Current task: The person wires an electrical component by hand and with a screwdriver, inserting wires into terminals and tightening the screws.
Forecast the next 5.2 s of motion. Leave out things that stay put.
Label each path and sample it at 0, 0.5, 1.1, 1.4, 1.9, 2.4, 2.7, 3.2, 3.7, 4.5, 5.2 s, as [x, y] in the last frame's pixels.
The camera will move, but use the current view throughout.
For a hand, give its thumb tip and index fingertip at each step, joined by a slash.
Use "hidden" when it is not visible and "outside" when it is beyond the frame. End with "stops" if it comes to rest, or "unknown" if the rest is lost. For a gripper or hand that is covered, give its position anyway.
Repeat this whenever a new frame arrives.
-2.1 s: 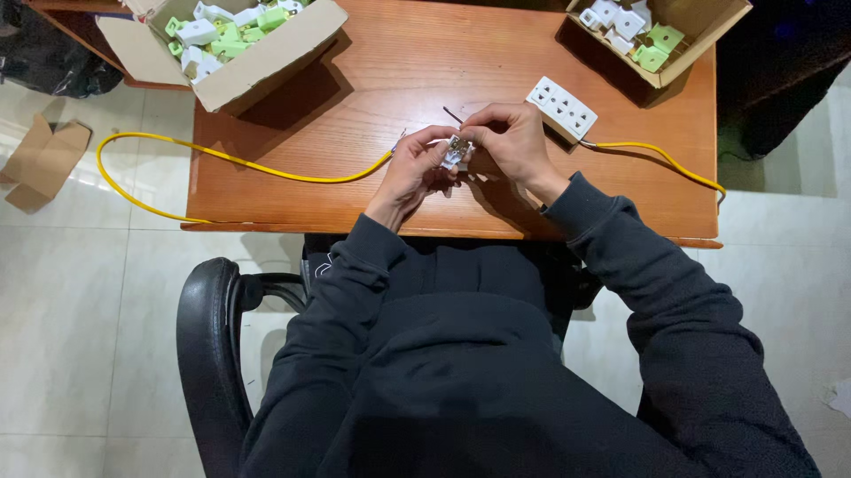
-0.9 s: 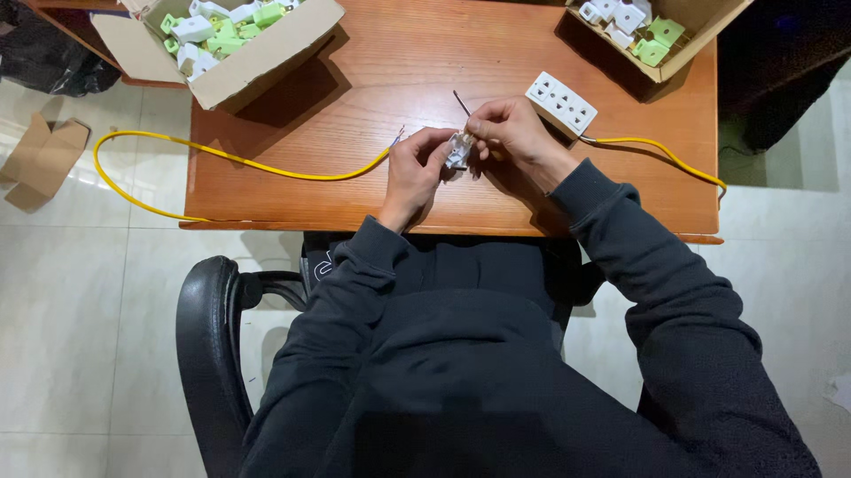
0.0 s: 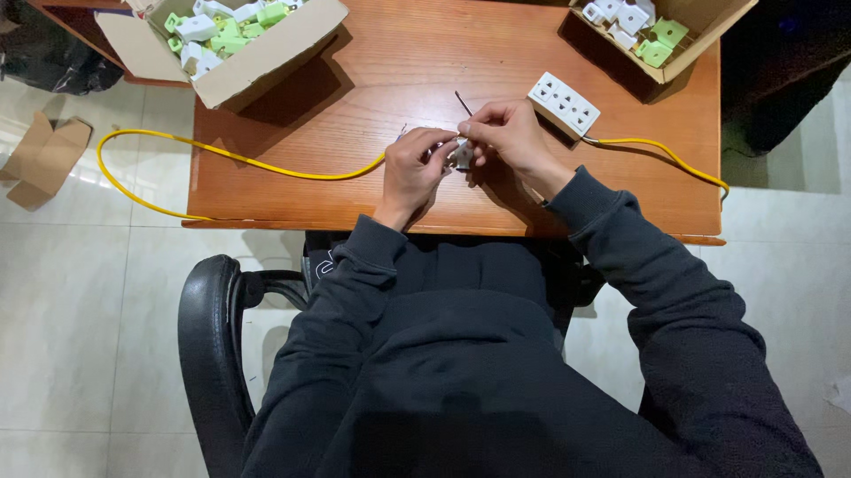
screwdriver with red and yellow handle: [480, 127] [479, 128] [483, 133] [481, 130] [489, 126] [493, 119] [503, 104] [494, 125] [492, 119] [485, 126] [487, 124]
small brass plug pin: [459, 138] [453, 134] [452, 136] [442, 128] [439, 128] [439, 130] [439, 128] [440, 131] [443, 133] [434, 136] [436, 137]
left hand: [457, 143]/[457, 137] [456, 143]/[453, 129] [457, 144]/[448, 128] [441, 133]/[437, 120] [437, 134]/[436, 121] [438, 129]/[431, 114] [439, 128]/[432, 114] [441, 133]/[436, 121] [446, 138]/[442, 128] [438, 140]/[431, 128] [442, 142]/[435, 130]
right hand: [460, 127]/[463, 127] [455, 136]/[453, 130] [457, 136]/[456, 139] [464, 137]/[465, 125] [494, 128]/[490, 125] [501, 141]/[494, 111] [513, 104]/[502, 105] [496, 117]/[493, 124] [494, 104]/[489, 103] [492, 109]/[484, 92] [492, 113]/[481, 107]

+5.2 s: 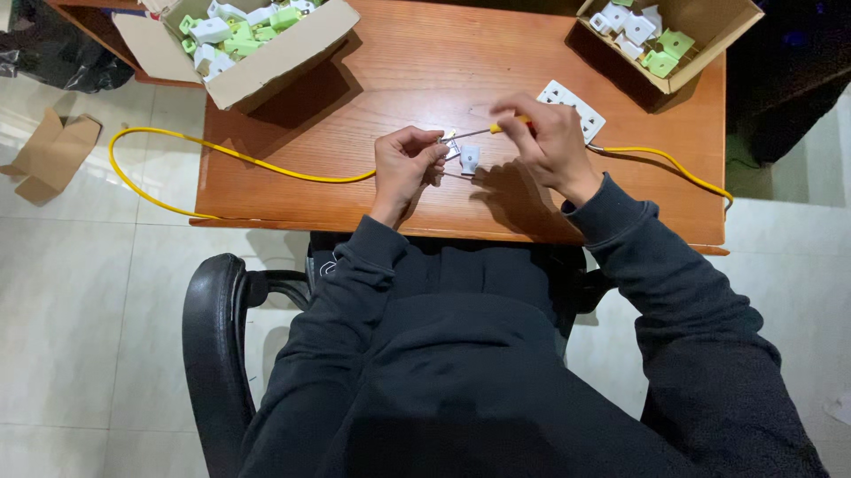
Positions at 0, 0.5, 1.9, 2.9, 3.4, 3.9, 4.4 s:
left hand: [448, 145]/[441, 133] [451, 147]/[446, 140] [456, 152]/[450, 140] [457, 152]/[448, 130] [452, 146]/[449, 140] [451, 148]/[452, 145] [455, 150]/[453, 149]
right hand: [499, 118]/[488, 111] [515, 128]/[490, 101] [511, 119]/[496, 100] stops

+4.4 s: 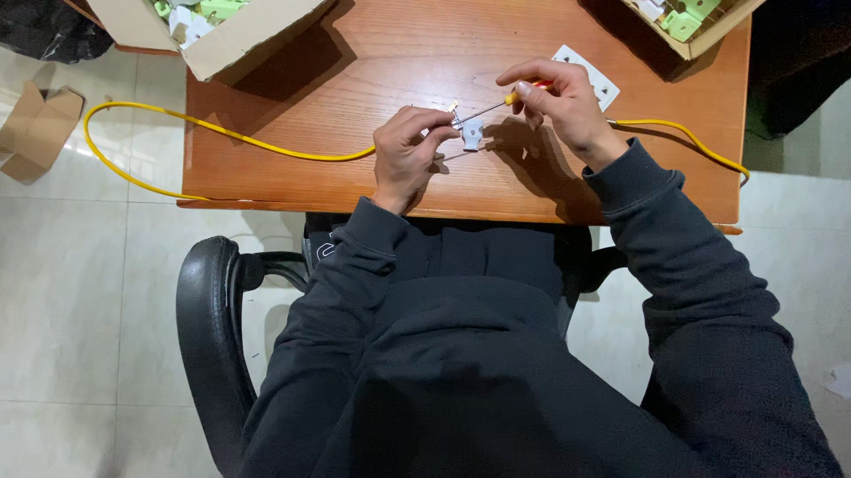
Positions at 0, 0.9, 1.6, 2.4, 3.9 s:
small brass plug pin: [453, 125] [454, 126] [439, 125] [455, 136] [467, 140]
left hand: [456, 124]/[454, 123] [464, 131]/[456, 122] [446, 125]/[433, 100] [466, 143]/[449, 96] [409, 136]/[403, 133]
right hand: [513, 86]/[502, 85] [516, 84]/[504, 85] [516, 94]/[515, 83] [448, 143]/[449, 130] [468, 145]/[465, 141]

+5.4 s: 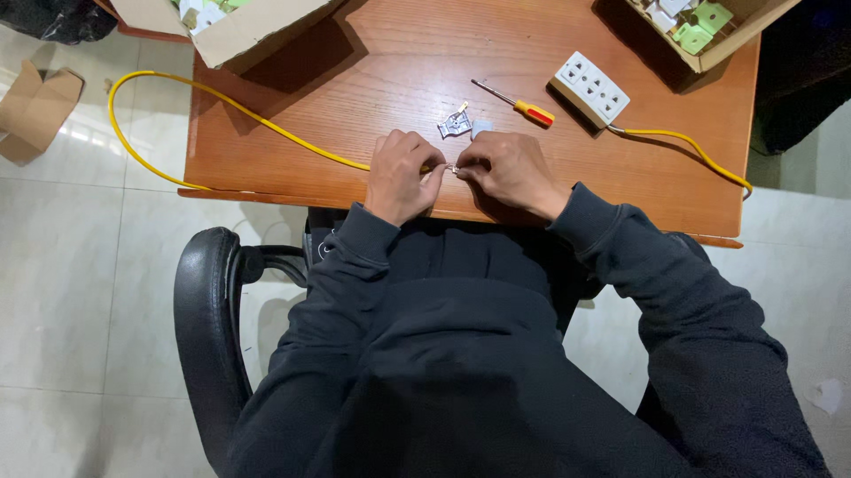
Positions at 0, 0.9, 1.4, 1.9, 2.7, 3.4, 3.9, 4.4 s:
right hand: [461, 173]/[461, 165] [456, 185]/[458, 160] [459, 167]/[460, 161] [461, 161]/[462, 157] [458, 160]/[459, 158] [456, 158]/[460, 158] [452, 153]/[462, 153] [465, 146]/[465, 153]

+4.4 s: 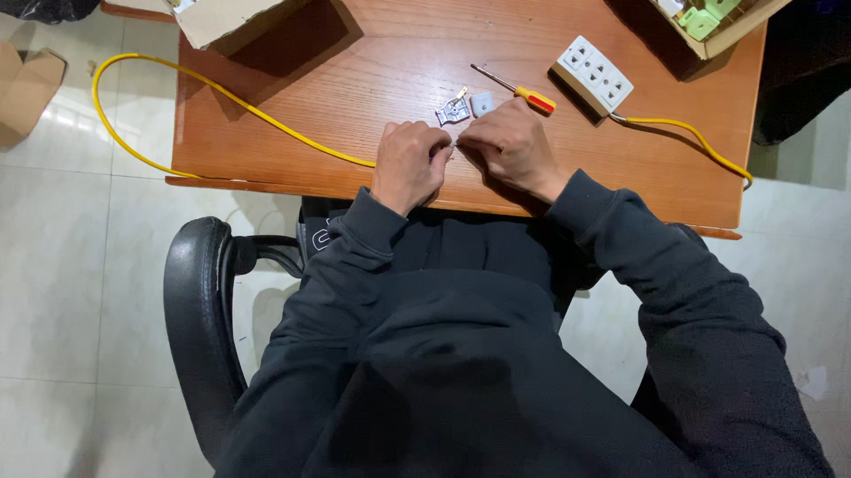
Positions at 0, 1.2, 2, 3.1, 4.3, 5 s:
screwdriver with red and yellow handle: [516, 90] [516, 90] [516, 90] [503, 118] [477, 137] [472, 138]
right hand: [464, 134]/[464, 141] [461, 133]/[457, 119] [462, 134]/[456, 119] [511, 111]/[490, 121] [461, 158]/[474, 159] [477, 137]/[464, 144]

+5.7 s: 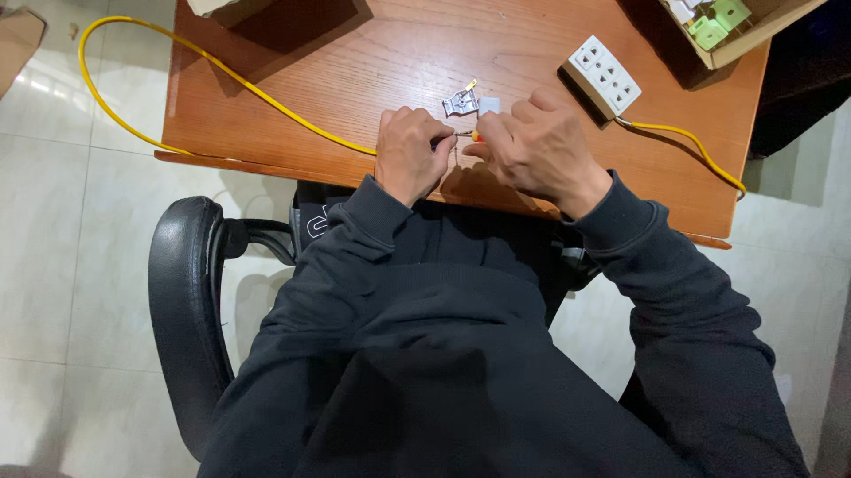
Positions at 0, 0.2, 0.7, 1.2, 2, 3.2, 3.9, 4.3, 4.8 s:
right hand: [473, 143]/[496, 136] [470, 131]/[494, 127] [464, 127]/[512, 126] [469, 130]/[494, 130] [462, 134]/[513, 126] [462, 125]/[500, 133] [468, 115]/[490, 117] [451, 142]/[501, 133] [470, 117]/[494, 134]

